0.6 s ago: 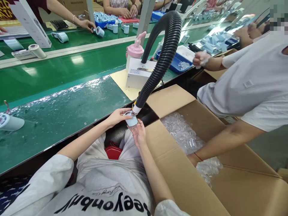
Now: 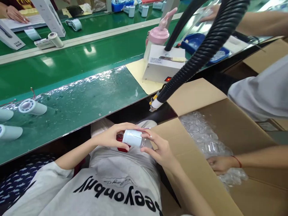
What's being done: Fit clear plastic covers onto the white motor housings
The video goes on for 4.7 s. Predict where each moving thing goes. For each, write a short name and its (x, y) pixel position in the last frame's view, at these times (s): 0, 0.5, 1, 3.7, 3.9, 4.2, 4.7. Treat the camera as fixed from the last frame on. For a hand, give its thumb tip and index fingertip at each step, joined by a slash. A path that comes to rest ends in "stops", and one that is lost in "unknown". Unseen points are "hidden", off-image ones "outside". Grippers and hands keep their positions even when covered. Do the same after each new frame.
white motor housing: (132, 138) (131, 144) (131, 146) (85, 63) stops
white motor housing: (33, 107) (33, 107) (33, 107) (30, 109) (71, 113) (111, 138) (121, 132)
clear plastic cover: (146, 143) (143, 146) (141, 148) (85, 66) stops
clear plastic cover: hidden hidden hidden hidden (160, 132) (129, 129) (134, 135)
left hand: (131, 152)/(142, 129) (126, 158)/(137, 133) (125, 161)/(137, 135) (52, 105)/(38, 106) (71, 100)/(80, 109) (121, 125)/(122, 135) (129, 143)/(129, 126)
right hand: (139, 149)/(139, 137) (140, 147)/(137, 137) (141, 137)/(136, 141) unknown

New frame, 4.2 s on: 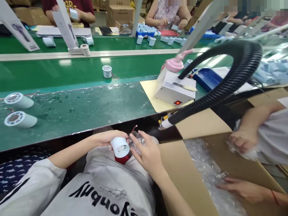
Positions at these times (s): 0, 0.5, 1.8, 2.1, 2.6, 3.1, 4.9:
white motor housing: (120, 146) (130, 143) (132, 151) (132, 152) (132, 154) (132, 151) (105, 72)
clear plastic cover: (137, 141) (140, 149) (145, 155) (142, 156) (140, 159) (137, 153) (106, 75)
left hand: (131, 135)/(128, 145) (135, 156)/(136, 138) (127, 166)/(140, 142) (127, 165)/(140, 143) (127, 168)/(140, 145) (131, 163)/(137, 143) (66, 94)/(50, 92)
right hand: (131, 145)/(127, 134) (138, 146)/(138, 152) (139, 159)/(139, 146) (142, 154)/(139, 147) (145, 145)/(136, 152) (141, 152)/(140, 145) unknown

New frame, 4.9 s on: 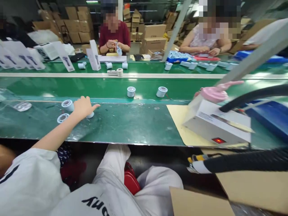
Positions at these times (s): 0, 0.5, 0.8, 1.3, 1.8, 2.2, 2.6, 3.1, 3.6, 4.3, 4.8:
white motor housing: (89, 113) (102, 117) (131, 167) (144, 172) (147, 175) (148, 181) (148, 185) (148, 186) (179, 179) (169, 183) (177, 195)
clear plastic cover: hidden hidden (150, 164) (154, 181) (158, 185) (162, 195) (161, 194) (160, 193) (173, 185) hidden hidden
left hand: (99, 104)/(88, 101) (106, 114)/(103, 115) (139, 157)/(138, 162) (144, 188)/(150, 167) (143, 185)/(152, 165) (140, 195)/(155, 170) (140, 200)/(157, 176) (137, 199)/(156, 176) (170, 176)/(175, 160) (167, 181)/(166, 177) (171, 188)/(166, 182)

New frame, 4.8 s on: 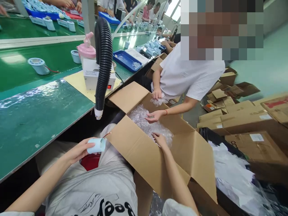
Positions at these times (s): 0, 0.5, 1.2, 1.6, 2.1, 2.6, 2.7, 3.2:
white motor housing: (96, 145) (79, 153) (79, 154) (82, 156) (82, 157) (84, 159) (84, 160) (84, 163)
clear plastic cover: hidden (146, 128) (95, 148) (93, 151) (97, 152) (96, 152) (95, 154) (94, 160)
left hand: (97, 144)/(99, 141) (78, 143)/(84, 145) (84, 156)/(83, 148) (83, 169)/(87, 145) (79, 172)/(84, 144) (79, 177)/(84, 146) (79, 178)/(84, 147) (78, 182)/(80, 151)
right hand: (153, 131)/(153, 134) (144, 120)/(147, 126) (89, 155)/(89, 154) (85, 148)/(90, 154) (87, 164)/(84, 152) (87, 159)/(87, 149) (87, 158)/(87, 149) (86, 150)/(89, 155)

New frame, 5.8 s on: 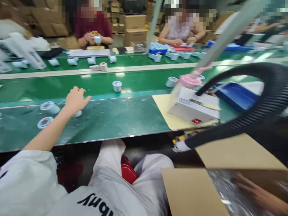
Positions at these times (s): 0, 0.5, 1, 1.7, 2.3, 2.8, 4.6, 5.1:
white motor housing: (77, 113) (66, 112) (112, 141) (136, 159) (140, 162) (140, 169) (149, 159) (140, 159)
clear plastic cover: hidden hidden hidden (145, 168) (153, 172) (156, 179) hidden hidden
left hand: (91, 96)/(85, 93) (80, 111)/(68, 107) (117, 130)/(119, 137) (139, 163)/(141, 156) (138, 173)/(146, 154) (135, 184)/(149, 160) (147, 150)/(146, 151) (143, 148)/(140, 153)

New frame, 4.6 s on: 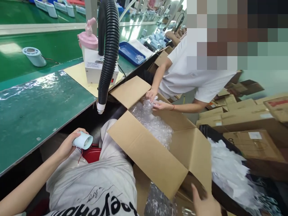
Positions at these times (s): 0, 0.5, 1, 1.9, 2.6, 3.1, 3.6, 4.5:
white motor housing: (83, 140) (77, 146) (79, 148) (84, 151) (78, 154) (78, 158) (76, 160) (79, 163)
clear plastic cover: hidden hidden (117, 136) (93, 145) (95, 150) (93, 151) (91, 155) (89, 161)
left hand: (83, 132)/(86, 133) (76, 135)/(80, 139) unknown

